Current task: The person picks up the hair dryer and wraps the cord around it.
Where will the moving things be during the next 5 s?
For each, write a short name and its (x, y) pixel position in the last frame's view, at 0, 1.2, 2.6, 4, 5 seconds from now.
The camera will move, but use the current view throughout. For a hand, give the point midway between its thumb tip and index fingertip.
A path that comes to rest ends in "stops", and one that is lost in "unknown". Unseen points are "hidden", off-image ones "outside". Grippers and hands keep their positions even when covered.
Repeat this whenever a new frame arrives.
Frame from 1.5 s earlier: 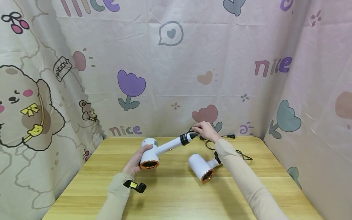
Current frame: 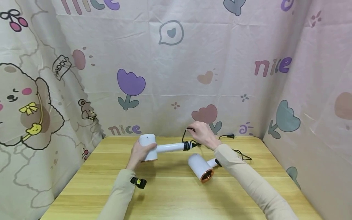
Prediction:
white hair dryer with black cord: (159, 149) (152, 141) (157, 141) (160, 151) (156, 147)
left hand: (147, 143) (137, 137) (145, 142) (148, 145) (143, 142)
right hand: (184, 131) (181, 138) (192, 136) (183, 124) (184, 135)

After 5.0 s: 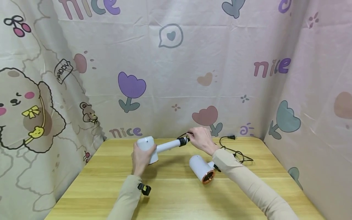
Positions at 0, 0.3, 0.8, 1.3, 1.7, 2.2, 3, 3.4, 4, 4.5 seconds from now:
white hair dryer with black cord: (157, 149) (155, 146) (155, 144) (159, 143) (161, 144) (165, 150) (164, 154) (160, 151) (157, 145) (153, 142)
left hand: (144, 144) (140, 143) (142, 143) (146, 143) (148, 143) (154, 149) (153, 146) (147, 145) (141, 141) (138, 141)
right hand: (185, 136) (185, 138) (185, 140) (184, 140) (190, 142) (194, 134) (187, 129) (185, 133) (183, 141) (182, 145)

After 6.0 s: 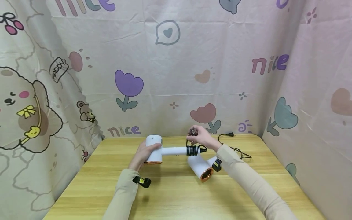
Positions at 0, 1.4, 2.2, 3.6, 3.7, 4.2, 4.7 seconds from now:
white hair dryer with black cord: (164, 151) (150, 158) (147, 161) stops
left hand: (153, 143) (136, 152) (136, 155) (133, 152) (133, 152) (134, 151) (139, 149)
right hand: (184, 136) (164, 155) (160, 159) (160, 159) (161, 158) (172, 152) (192, 151)

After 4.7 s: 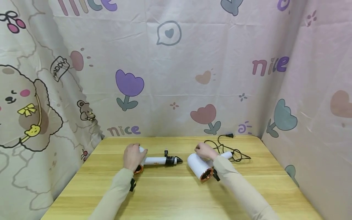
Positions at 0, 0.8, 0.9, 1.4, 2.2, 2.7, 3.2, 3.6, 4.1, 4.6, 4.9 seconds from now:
white hair dryer with black cord: (205, 165) (205, 165) (205, 165) (206, 165) (206, 163) (196, 151) (181, 143) (172, 140) (160, 136) (154, 137) (162, 137)
left hand: (139, 149) (178, 160) (182, 160) (191, 157) (194, 158) (181, 150) (167, 139) (158, 137) (145, 136) (140, 136) (147, 136)
right hand: (192, 151) (207, 153) (208, 152) (211, 151) (216, 149) (223, 137) (214, 130) (214, 141) (244, 137) (251, 146) (241, 141)

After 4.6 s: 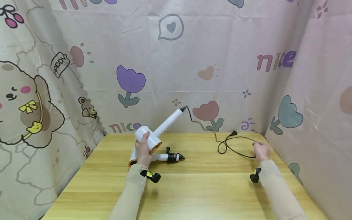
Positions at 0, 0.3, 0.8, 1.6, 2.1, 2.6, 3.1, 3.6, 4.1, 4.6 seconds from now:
white hair dryer with black cord: (156, 134) (164, 135) (167, 136) (170, 141) (171, 143) (171, 147) (171, 149) (170, 147) stops
left hand: (141, 133) (148, 133) (153, 133) (157, 134) (158, 135) (159, 137) (160, 140) (158, 139) stops
right hand: (254, 144) (244, 138) (209, 127) (202, 140) (198, 140) (196, 150) (195, 152) (193, 147) (195, 148) (193, 145)

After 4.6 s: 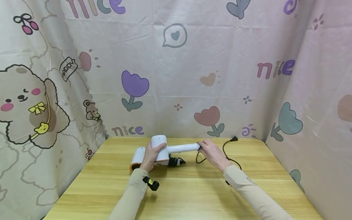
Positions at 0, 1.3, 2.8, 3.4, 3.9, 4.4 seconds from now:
right hand: (195, 149) (200, 138) (199, 143) (201, 151) (197, 148) (194, 149)

